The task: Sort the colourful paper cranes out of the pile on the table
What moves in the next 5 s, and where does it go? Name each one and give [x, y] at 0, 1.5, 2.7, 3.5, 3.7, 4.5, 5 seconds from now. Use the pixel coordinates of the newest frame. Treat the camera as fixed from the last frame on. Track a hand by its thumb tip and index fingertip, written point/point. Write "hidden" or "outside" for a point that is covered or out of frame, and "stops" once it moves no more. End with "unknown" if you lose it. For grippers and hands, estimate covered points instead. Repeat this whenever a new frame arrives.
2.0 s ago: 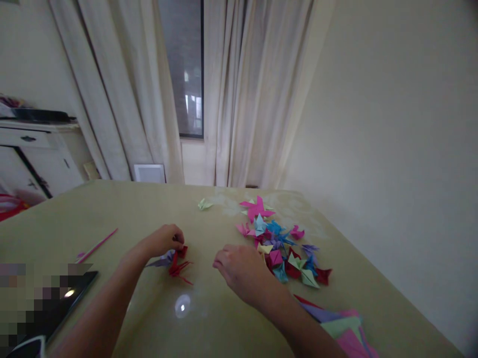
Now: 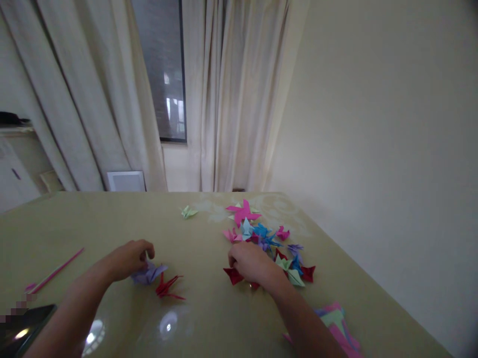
lavender paper crane: [149, 273] [234, 233] [228, 248] stops
red paper crane: [167, 287] [163, 285] [235, 238] stops
yellow origami piece: hidden [248, 269] [248, 269] [259, 268] [261, 269] hidden hidden
left hand: [141, 268]/[151, 261] [161, 270]/[164, 273] [241, 273]/[244, 260] [263, 274]/[259, 270] [265, 274]/[262, 267] [277, 280]/[271, 265] [280, 280]/[270, 269]
right hand: [240, 265]/[232, 267] [245, 225]/[243, 227] [272, 255]/[270, 249] [281, 266]/[272, 265] [279, 265]/[269, 263] [297, 255]/[286, 255] [303, 258]/[288, 251]

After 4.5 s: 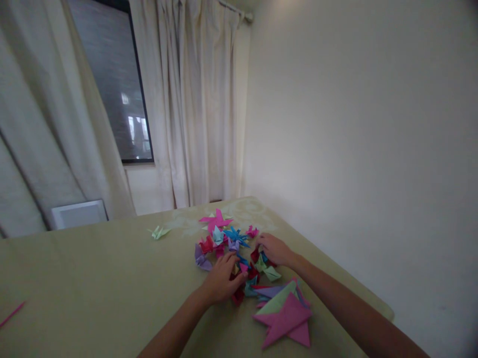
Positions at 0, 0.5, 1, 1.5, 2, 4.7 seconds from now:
light green paper crane: [158, 234] [158, 234] [158, 234] [158, 234] [159, 232] [226, 245]
left hand: [246, 273]/[242, 262] [249, 272]/[242, 266] [252, 287]/[245, 260] [215, 275]/[215, 265] [169, 234]/[159, 230] unknown
right hand: [264, 247]/[256, 250] [269, 249]/[257, 247] [263, 250]/[254, 249] [274, 249]/[266, 247] [290, 242]/[285, 249] unknown

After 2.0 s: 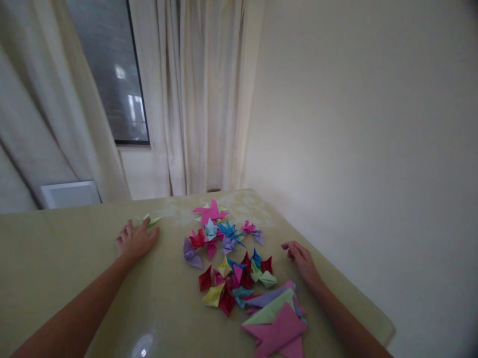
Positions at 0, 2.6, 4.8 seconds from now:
light green paper crane: [149, 221] [220, 242] [220, 242]

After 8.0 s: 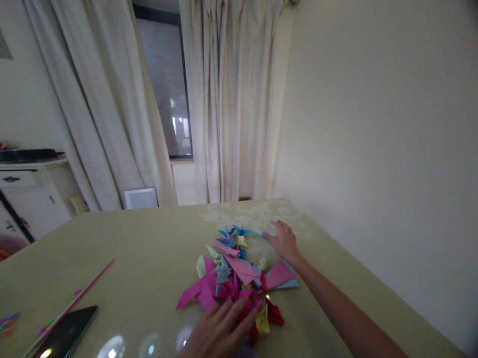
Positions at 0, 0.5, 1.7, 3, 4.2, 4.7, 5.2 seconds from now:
magenta paper pinwheel: [203, 288] [205, 302] [191, 341] [198, 252] [179, 269] [215, 261] [247, 288]
left hand: [238, 334]/[256, 309] [279, 309]/[281, 300] [173, 300]/[174, 279] [189, 308]/[186, 279] [168, 258]/[153, 243] [213, 278]/[209, 250] [230, 293]/[241, 273]

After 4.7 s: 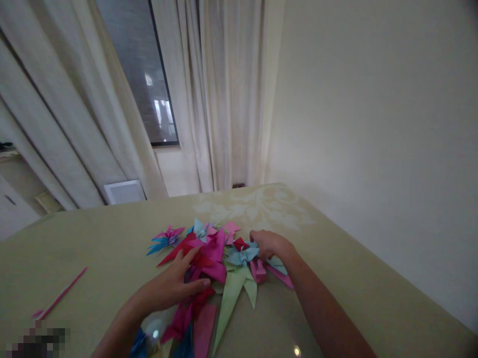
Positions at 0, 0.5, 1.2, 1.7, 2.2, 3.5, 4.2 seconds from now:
magenta paper pinwheel: [209, 257] [246, 282] hidden hidden hidden hidden hidden
left hand: [207, 279]/[201, 246] [227, 294]/[238, 269] [231, 310]/[232, 260] [212, 276]/[221, 262] [161, 254]/[157, 240] [188, 280]/[196, 268] [187, 243]/[193, 246]
right hand: [265, 264]/[253, 246] [224, 246]/[214, 236] [235, 260]/[226, 246] [228, 257]/[219, 233] [226, 271]/[215, 259] [212, 265]/[205, 262] [211, 236]/[213, 230]

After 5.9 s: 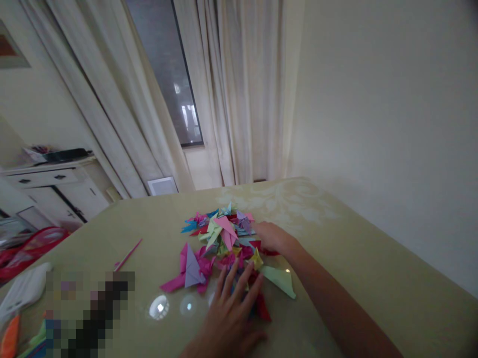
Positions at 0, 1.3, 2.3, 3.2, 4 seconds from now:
light green folded paper triangle: [280, 279] [229, 253] [228, 262] stops
pink folded paper triangle: hidden [252, 295] [220, 203] [230, 215] [236, 209]
left hand: [258, 321]/[263, 277] [247, 316]/[265, 290] [224, 208]/[218, 199] [233, 212]/[228, 200] [239, 226]/[236, 225]
right hand: [259, 242]/[246, 231] [233, 252]/[229, 230] [235, 217]/[235, 228] [237, 209]/[237, 213] [231, 214]/[237, 220]

